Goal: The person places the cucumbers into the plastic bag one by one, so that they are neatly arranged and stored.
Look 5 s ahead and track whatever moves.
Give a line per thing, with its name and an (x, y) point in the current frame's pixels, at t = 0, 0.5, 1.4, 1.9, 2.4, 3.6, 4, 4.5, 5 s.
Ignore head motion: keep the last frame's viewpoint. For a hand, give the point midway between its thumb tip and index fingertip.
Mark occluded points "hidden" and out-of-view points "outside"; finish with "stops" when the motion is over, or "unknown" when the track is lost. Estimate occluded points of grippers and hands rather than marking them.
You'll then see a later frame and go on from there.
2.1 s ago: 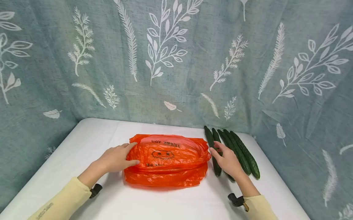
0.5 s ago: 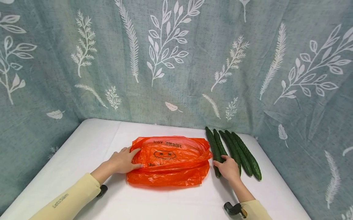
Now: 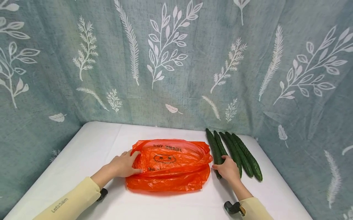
dark green cucumber: (215, 152) (215, 152) (215, 152) (215, 152) (214, 153) (219, 153) (222, 150) (223, 146) (210, 141)
right hand: (221, 160) (220, 160) (221, 160) (219, 159) (219, 159) (224, 157) (228, 155) (229, 147) (221, 143)

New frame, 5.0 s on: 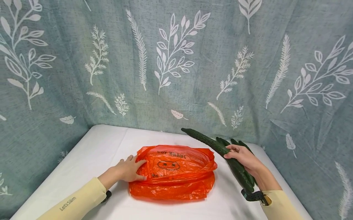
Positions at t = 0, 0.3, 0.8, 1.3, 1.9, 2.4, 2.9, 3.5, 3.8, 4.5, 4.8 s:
dark green cucumber: (216, 147) (208, 145) (197, 147) (187, 153) (181, 153) (180, 154) (180, 158) stops
right hand: (226, 149) (221, 149) (213, 150) (203, 153) (196, 152) (195, 154) (195, 159) (196, 162) (199, 162) (204, 165) (205, 165)

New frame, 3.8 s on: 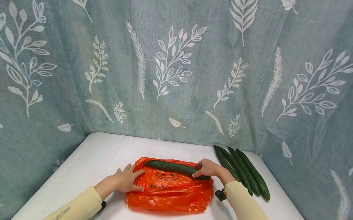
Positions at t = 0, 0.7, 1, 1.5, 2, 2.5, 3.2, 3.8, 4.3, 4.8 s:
right hand: (197, 170) (202, 172) (203, 173) (207, 175) (208, 175) (208, 171) (204, 169) (194, 169) (193, 167) (192, 165)

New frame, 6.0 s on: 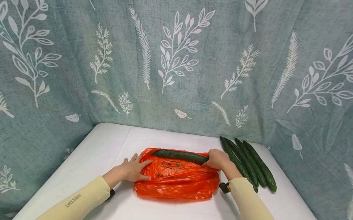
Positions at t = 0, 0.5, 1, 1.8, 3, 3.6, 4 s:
right hand: (209, 162) (211, 161) (210, 159) (219, 152) (240, 157) (241, 165) (241, 165)

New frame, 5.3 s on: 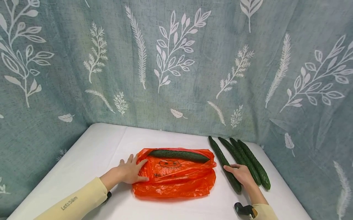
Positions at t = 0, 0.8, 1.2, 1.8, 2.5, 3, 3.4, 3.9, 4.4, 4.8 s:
dark green cucumber: (224, 164) (224, 163) (224, 163) (226, 163) (227, 162) (225, 162) (225, 159) (225, 154) (219, 153) (212, 149)
right hand: (230, 164) (229, 166) (230, 166) (230, 166) (231, 165) (231, 164) (232, 161) (234, 156) (229, 153) (223, 150)

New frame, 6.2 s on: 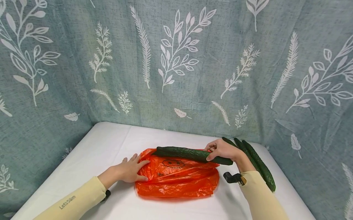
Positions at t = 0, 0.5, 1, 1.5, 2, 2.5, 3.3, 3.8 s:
dark green cucumber: (194, 155) (186, 156) (181, 157) (181, 162) stops
right hand: (208, 154) (200, 156) (195, 157) (195, 161) (196, 162) (208, 165) (215, 167) (216, 165)

